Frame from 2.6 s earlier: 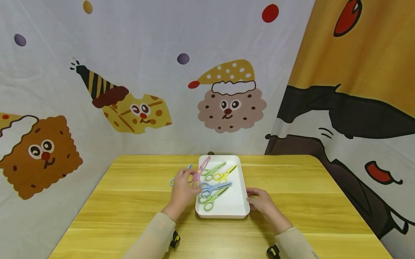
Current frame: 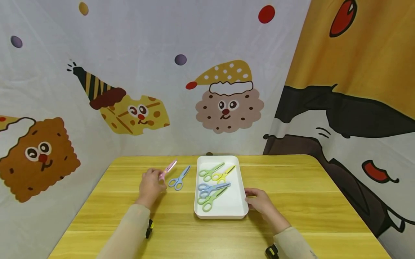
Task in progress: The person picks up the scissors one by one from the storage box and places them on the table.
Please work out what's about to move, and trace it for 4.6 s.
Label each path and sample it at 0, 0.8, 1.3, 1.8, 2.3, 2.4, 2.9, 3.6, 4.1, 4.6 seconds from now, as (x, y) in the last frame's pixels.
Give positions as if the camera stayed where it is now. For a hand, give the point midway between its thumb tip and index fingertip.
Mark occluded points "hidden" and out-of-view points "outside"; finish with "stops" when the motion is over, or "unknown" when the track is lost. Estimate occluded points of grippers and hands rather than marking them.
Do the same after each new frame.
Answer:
left hand: (163, 180) (162, 181) (163, 182) (163, 182) (164, 184) (164, 184) (164, 183) (165, 181) (167, 173) (173, 168)

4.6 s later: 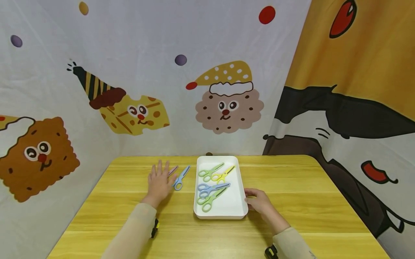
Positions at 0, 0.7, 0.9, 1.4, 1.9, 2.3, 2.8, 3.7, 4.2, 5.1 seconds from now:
blue scissors: (211, 189) (211, 189) (211, 189) (211, 189) (211, 189) (211, 189) (223, 188) (218, 189) (218, 187) (218, 179)
left hand: (173, 169) (192, 172) (197, 173) (209, 179) (216, 184) (214, 190) (214, 194) (210, 193) (211, 189) (212, 185)

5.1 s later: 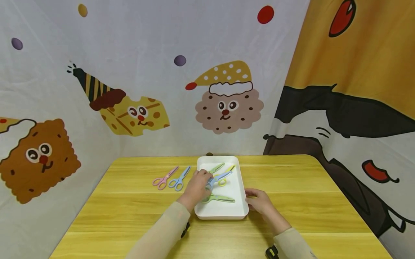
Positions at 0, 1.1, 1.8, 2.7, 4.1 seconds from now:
blue scissors: (217, 179) (213, 176) (204, 172) (191, 171) (172, 174)
left hand: (213, 185) (211, 183) (202, 178) (190, 177) (170, 181)

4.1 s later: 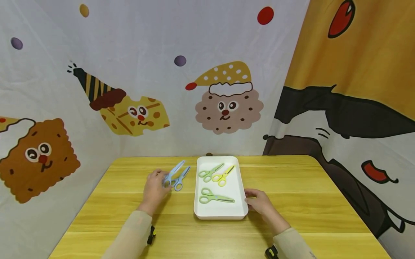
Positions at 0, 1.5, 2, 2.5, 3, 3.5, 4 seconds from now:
blue scissors: (172, 174) (152, 174) stops
left hand: (170, 181) (148, 181) stops

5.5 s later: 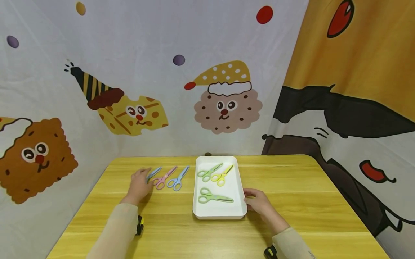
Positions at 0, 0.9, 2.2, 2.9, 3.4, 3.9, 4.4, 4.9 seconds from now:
left hand: (152, 175) (171, 170) (203, 169) (219, 171) (225, 173) (226, 177) (226, 180) (227, 182)

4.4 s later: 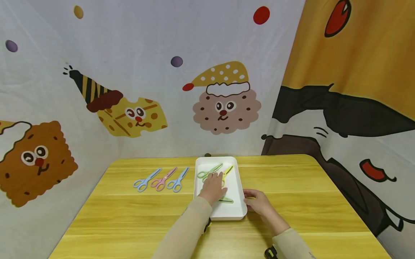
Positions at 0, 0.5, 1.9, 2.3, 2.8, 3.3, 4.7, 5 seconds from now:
yellow scissors: (225, 175) (226, 175) (225, 171) (220, 170) (212, 167) (202, 167) (181, 177) (178, 182)
left hand: (226, 181) (227, 183) (222, 179) (217, 178) (209, 176) (200, 174) (179, 186) (177, 190)

